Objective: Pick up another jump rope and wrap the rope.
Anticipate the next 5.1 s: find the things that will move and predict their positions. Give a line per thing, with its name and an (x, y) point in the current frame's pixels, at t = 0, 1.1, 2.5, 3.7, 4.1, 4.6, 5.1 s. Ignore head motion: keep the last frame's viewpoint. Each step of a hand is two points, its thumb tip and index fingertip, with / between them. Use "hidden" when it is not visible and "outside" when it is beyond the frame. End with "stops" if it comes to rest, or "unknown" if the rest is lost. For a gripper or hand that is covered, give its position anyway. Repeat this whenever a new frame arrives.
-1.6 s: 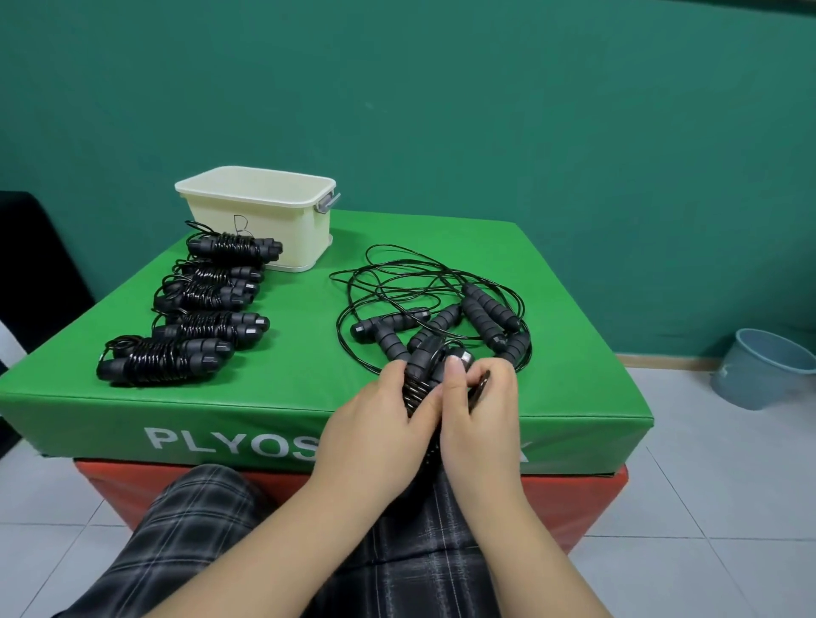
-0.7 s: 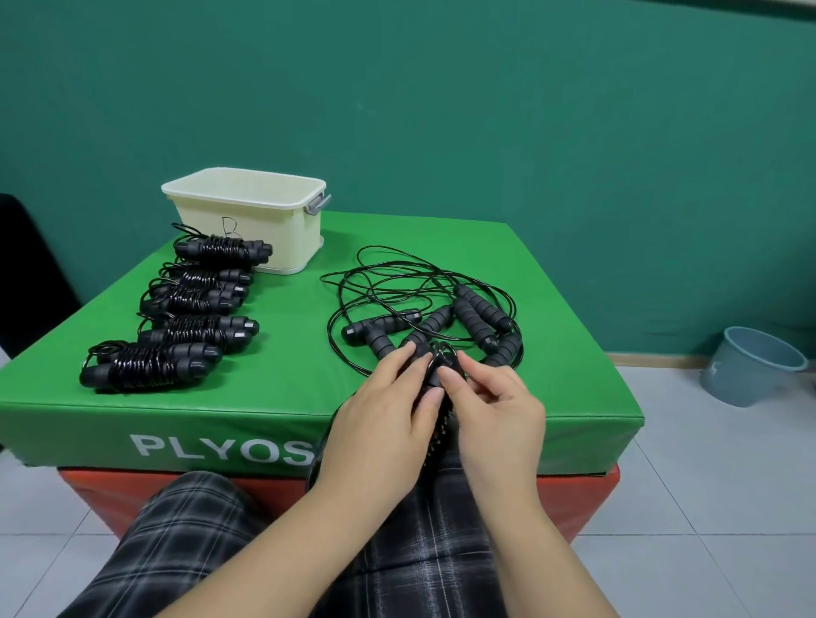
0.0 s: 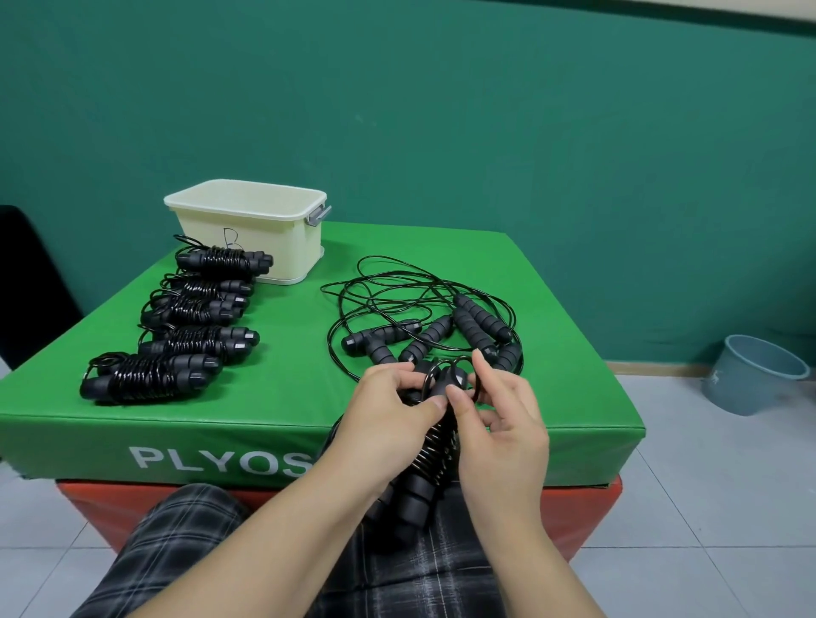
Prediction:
black jump rope with foam handles: (425, 452) (423, 449) (405, 442) (391, 371) (377, 367) (392, 370) (373, 361)
left hand: (445, 394)/(433, 382) (437, 376)/(446, 393) (396, 380)/(406, 372) (359, 340)/(350, 350) (339, 349)/(335, 362) (371, 340)/(354, 358) (350, 343)/(327, 376)
right hand: (450, 386)/(477, 343) (443, 390)/(443, 354) (425, 411)/(422, 362) (361, 393)/(404, 311) (350, 383)/(393, 309) (363, 383)/(406, 312) (344, 380)/(392, 319)

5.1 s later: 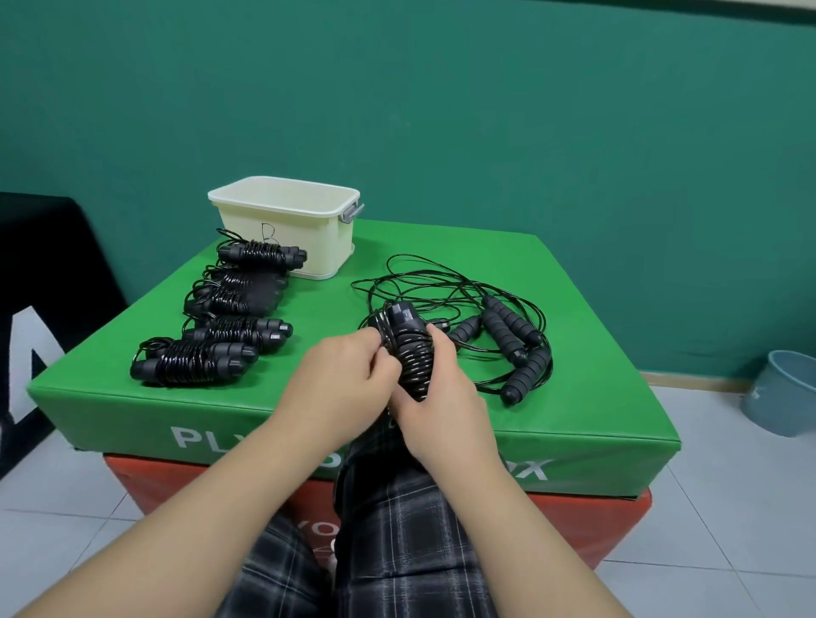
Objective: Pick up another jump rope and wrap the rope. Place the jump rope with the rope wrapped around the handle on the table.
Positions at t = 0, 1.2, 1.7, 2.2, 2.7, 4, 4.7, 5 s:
black jump rope with foam handles: (408, 357) (368, 355) (324, 363) (254, 301) (242, 280) (234, 274) stops
black jump rope with foam handles: (507, 327) (507, 327) (507, 327) (507, 327) (507, 327) (505, 329) (508, 335) (503, 299)
left hand: (387, 339)/(365, 369) (347, 339)/(328, 397) (277, 327)/(265, 364) (225, 277)/(239, 290) (222, 254)/(239, 271) (389, 352)/(396, 330) (401, 332)/(410, 311) (426, 316)/(430, 308)
right hand: (379, 375)/(427, 317) (340, 383)/(391, 356) (319, 350)/(347, 324) (330, 355)/(346, 335) (330, 348)/(344, 334) (483, 345)/(519, 309) (497, 352)/(522, 335) (488, 321)/(508, 305)

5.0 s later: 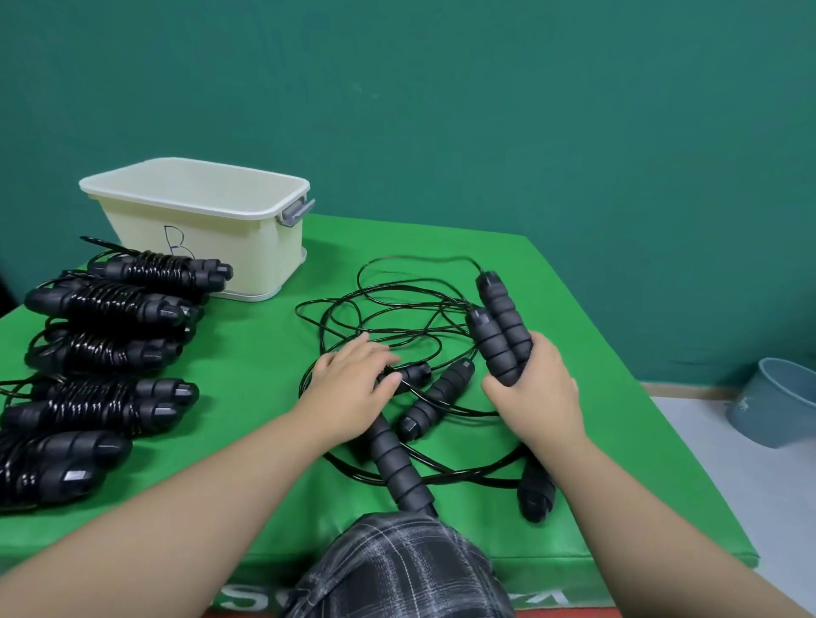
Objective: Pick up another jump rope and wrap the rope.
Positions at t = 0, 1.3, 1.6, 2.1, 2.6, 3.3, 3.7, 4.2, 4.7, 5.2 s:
black jump rope with foam handles: (506, 342) (572, 315) (574, 330) (616, 327) (633, 343) (423, 404) (413, 444) (367, 472) (343, 492) (340, 503)
left hand: (398, 367)/(403, 351) (380, 304)/(364, 310) (389, 301)/(379, 325) (377, 138)/(387, 164) outside/(280, 4) (357, 330)/(371, 295) (421, 410)/(416, 324) (368, 422)/(371, 354) (363, 465)/(320, 395) (397, 481)/(330, 323)
right hand: (485, 373)/(511, 348) (524, 337)/(573, 311) (535, 355)/(574, 320) (567, 357)/(609, 326) (555, 378)/(602, 347) (365, 446)/(432, 396) (413, 468)/(425, 428) (383, 489)/(388, 416) (282, 540)/(368, 473) (290, 561)/(350, 519)

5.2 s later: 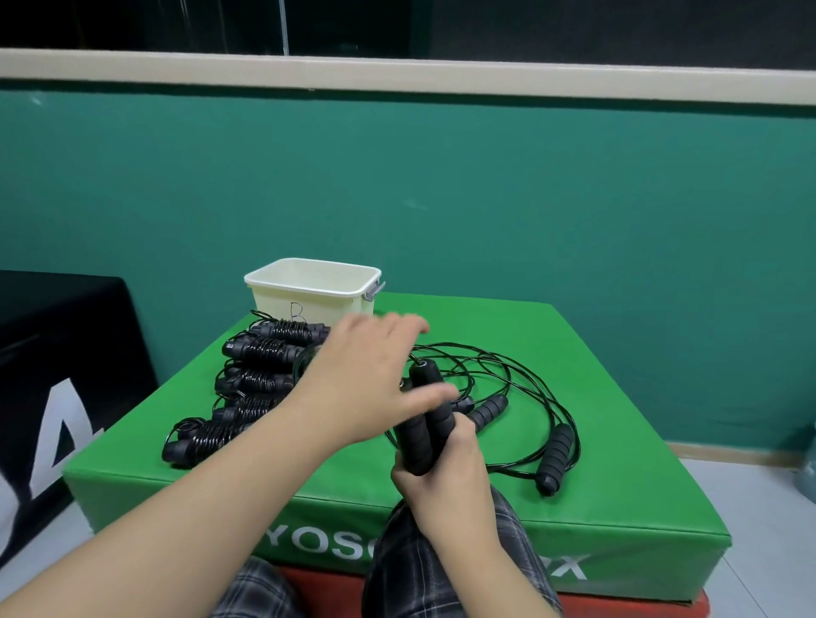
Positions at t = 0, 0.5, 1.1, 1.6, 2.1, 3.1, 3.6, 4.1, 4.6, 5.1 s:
black jump rope with foam handles: (425, 427) (427, 426) (435, 424) (463, 407) (467, 408) (412, 423) (363, 476) (372, 456) (393, 419) (408, 411)
left hand: (453, 385)/(423, 337) (443, 386)/(425, 367) (362, 337)/(309, 364) (404, 392)/(400, 420) (418, 452)/(438, 397) (352, 353)/(340, 345) (353, 352)/(307, 358) (355, 363)/(319, 421) (406, 469)/(375, 512) (391, 463)/(386, 482)
right hand: (398, 463)/(429, 436) (409, 476)/(436, 435) (441, 470)/(432, 430) (419, 429)/(448, 418) (419, 419)/(435, 412) (409, 457)/(401, 417) (402, 507)/(384, 455) (403, 519)/(409, 454) (414, 434)/(428, 414) (385, 450)/(417, 428)

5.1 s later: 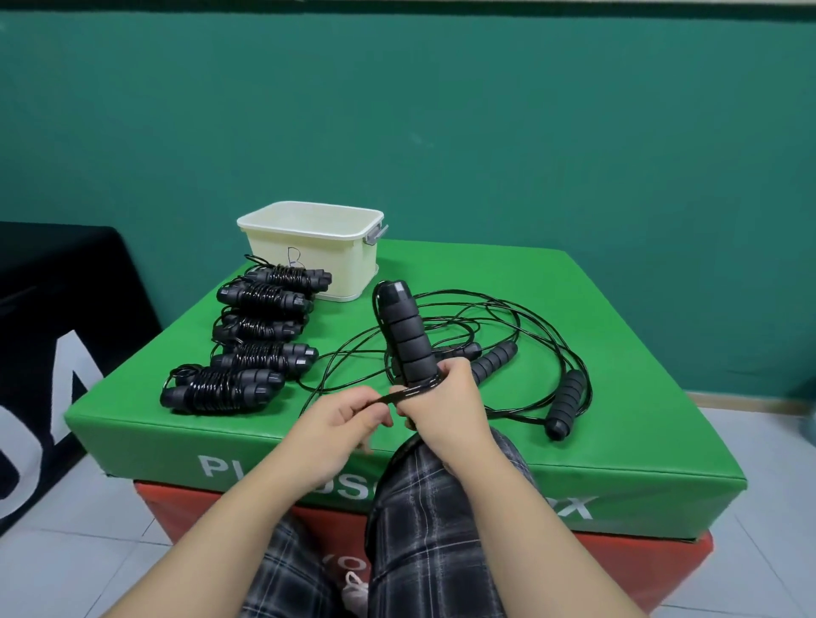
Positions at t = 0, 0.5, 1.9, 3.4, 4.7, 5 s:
black jump rope with foam handles: (412, 354) (403, 358) (392, 356) (374, 365) (376, 361) (381, 361)
left hand: (394, 408)/(389, 427) (394, 380)/(391, 385) (374, 377)/(380, 388) (367, 386)/(376, 406) (371, 395)/(373, 383) (368, 396)/(377, 382)
right hand: (388, 395)/(423, 372) (389, 392)/(393, 386) (410, 375)/(395, 379) (368, 397)/(410, 340) (381, 390)/(410, 334) (375, 391)/(418, 334)

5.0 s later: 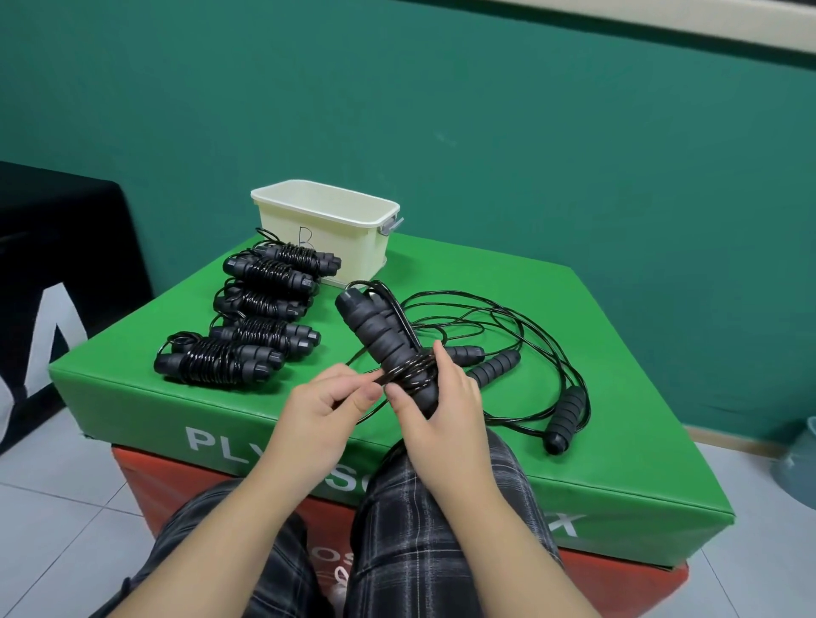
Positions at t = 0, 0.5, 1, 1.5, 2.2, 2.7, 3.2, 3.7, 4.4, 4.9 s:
black jump rope with foam handles: (395, 353) (391, 359) (379, 366) (392, 362) (395, 361) (374, 366) (377, 365) (401, 360) (379, 367) (371, 362)
left hand: (380, 387)/(391, 374) (379, 378)/(392, 378) (369, 382)/(343, 431) (373, 367)/(379, 404) (377, 381)/(379, 365) (373, 386)/(364, 379) (372, 391)/(366, 399) (368, 376)/(384, 365) (362, 370)/(369, 396) (363, 373)/(337, 423)
right hand: (386, 383)/(434, 330) (404, 372)/(411, 358) (413, 374)/(398, 351) (372, 386)/(419, 343) (398, 383)/(402, 362) (404, 375)/(394, 357) (358, 412)/(410, 334) (387, 381)/(407, 343) (404, 378)/(399, 351) (356, 400)/(408, 333)

